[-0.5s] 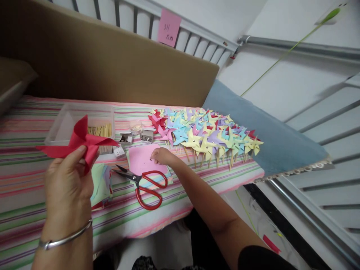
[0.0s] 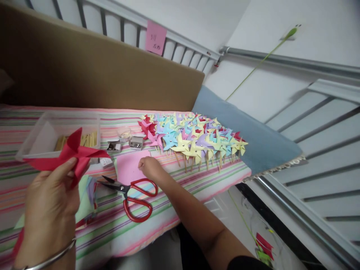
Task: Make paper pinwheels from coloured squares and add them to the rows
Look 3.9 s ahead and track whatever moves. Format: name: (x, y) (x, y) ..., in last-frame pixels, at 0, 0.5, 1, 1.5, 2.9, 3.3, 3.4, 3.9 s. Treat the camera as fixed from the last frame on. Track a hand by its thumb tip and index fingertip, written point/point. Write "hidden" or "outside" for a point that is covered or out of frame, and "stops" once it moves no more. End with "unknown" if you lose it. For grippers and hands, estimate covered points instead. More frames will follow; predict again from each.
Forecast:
red paper pinwheel: (73, 157) (110, 158) (134, 155) (130, 158) (135, 158) (134, 158) (133, 158) (136, 158)
left hand: (81, 159)/(66, 170) (114, 158)/(110, 160) (137, 155)/(134, 153) (133, 157)/(131, 155) (139, 160)/(135, 160) unknown
right hand: (143, 168)/(138, 170) (145, 153)/(143, 153) (138, 159)/(136, 160) (135, 159)/(134, 161) (138, 156)/(138, 158) (133, 158)/(134, 157) (132, 158)/(134, 157) (139, 157)/(138, 156)

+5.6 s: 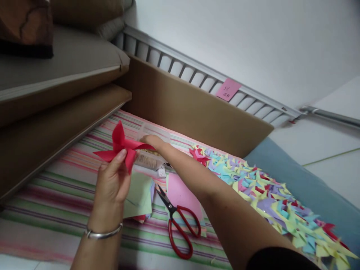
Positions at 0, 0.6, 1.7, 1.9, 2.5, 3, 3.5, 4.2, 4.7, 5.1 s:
red paper pinwheel: (123, 149) (210, 199) (218, 199) (218, 200) (219, 200) (222, 200) (220, 201) stops
left hand: (127, 149)/(124, 151) (214, 199)/(214, 200) (217, 196)/(217, 194) (214, 197)/(216, 196) (215, 196)/(219, 197) (218, 196)/(222, 196) (215, 196)/(222, 197) (215, 196)/(221, 198) (215, 196)/(220, 198) (214, 196)/(218, 198)
right hand: (144, 145)/(144, 147) (216, 191)/(211, 188) (219, 194)/(220, 194) (222, 191)/(219, 189) (220, 193)/(219, 194) (221, 195)/(221, 195) (219, 194)/(220, 195) (219, 195)/(220, 195) stops

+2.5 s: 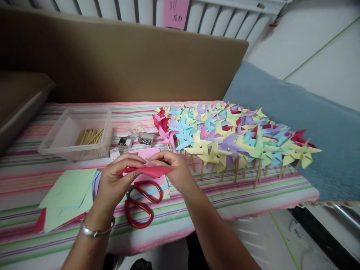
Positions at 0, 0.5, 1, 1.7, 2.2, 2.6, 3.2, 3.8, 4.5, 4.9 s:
red paper pinwheel: (147, 171) (146, 171) (146, 171) (146, 171) (146, 172) (145, 172) (146, 172) (142, 171) (135, 163) (133, 161)
thin wooden stick: (150, 161) hidden hidden hidden hidden hidden hidden hidden hidden (146, 177)
left hand: (143, 168)/(146, 167) (143, 168)/(144, 167) (142, 168)/(145, 167) (142, 169)/(145, 168) (142, 168)/(145, 169) (141, 168)/(143, 170) (140, 168)/(142, 170) (138, 168)/(142, 169) (133, 162)/(127, 158) (134, 161)/(126, 151)
right hand: (151, 161)/(150, 163) (147, 165)/(146, 164) (148, 164)/(147, 165) (149, 165)/(147, 165) (149, 165)/(147, 166) (148, 168)/(146, 167) (149, 168)/(145, 168) (149, 168)/(145, 167) (149, 170)/(143, 166) (151, 184)/(150, 186)

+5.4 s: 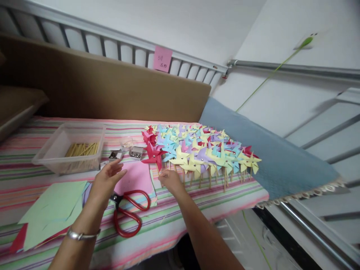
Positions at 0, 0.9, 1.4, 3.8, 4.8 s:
red paper pinwheel: (154, 155) (164, 155) stops
thin wooden stick: (159, 174) (167, 169) (167, 169) (168, 172) (168, 172)
left hand: (128, 168)/(121, 159) (134, 173)/(129, 166) (134, 173)/(129, 167) (62, 220)/(67, 201) (64, 211)/(69, 202)
right hand: (159, 178)/(159, 180) (166, 175)/(166, 176) (168, 174)/(166, 175) unknown

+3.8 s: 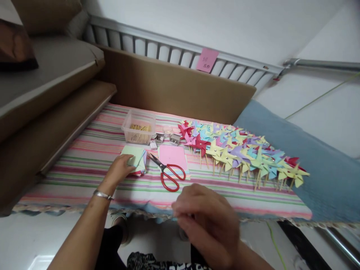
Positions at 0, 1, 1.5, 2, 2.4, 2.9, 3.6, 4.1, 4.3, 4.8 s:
pale green paper square: (133, 154) (133, 154) (133, 153) (131, 142) (170, 147) (176, 145) (166, 146) (156, 145) (161, 149) (143, 147)
light blue paper square: hidden hidden (137, 157) (132, 148) stops
red-handled scissors: (166, 171) (166, 171) (166, 171) (166, 171) (166, 171) (166, 171) (166, 171) (166, 170) (164, 174) (183, 191)
left hand: (134, 166)/(135, 157) (135, 161)/(135, 158) (132, 157)/(132, 160) (133, 144)/(132, 144) (166, 154)/(170, 154) (166, 147)/(162, 141) (164, 147)/(164, 143) (154, 146)/(154, 143) (159, 147)/(158, 145) (141, 147)/(140, 144)

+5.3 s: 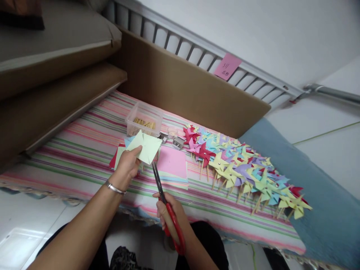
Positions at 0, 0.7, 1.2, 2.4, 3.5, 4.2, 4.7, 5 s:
pale green paper square: (145, 147) (147, 148) (150, 150) (150, 150) (163, 162) (157, 163) stops
red-handled scissors: (165, 203) (162, 196) (163, 192) (162, 192) (184, 170) (180, 212) (178, 210) (177, 209)
left hand: (144, 146)/(143, 142) (148, 148)/(146, 145) (150, 150)/(148, 147) (150, 149)/(148, 147) (164, 163)/(163, 160) (157, 162)/(157, 158) stops
right hand: (157, 199)/(154, 196) (153, 191)/(151, 194) (153, 189)/(152, 191) (152, 194)/(153, 194) (173, 169)/(179, 161) (172, 210)/(167, 211) (168, 211)/(166, 213) (166, 210)/(165, 210)

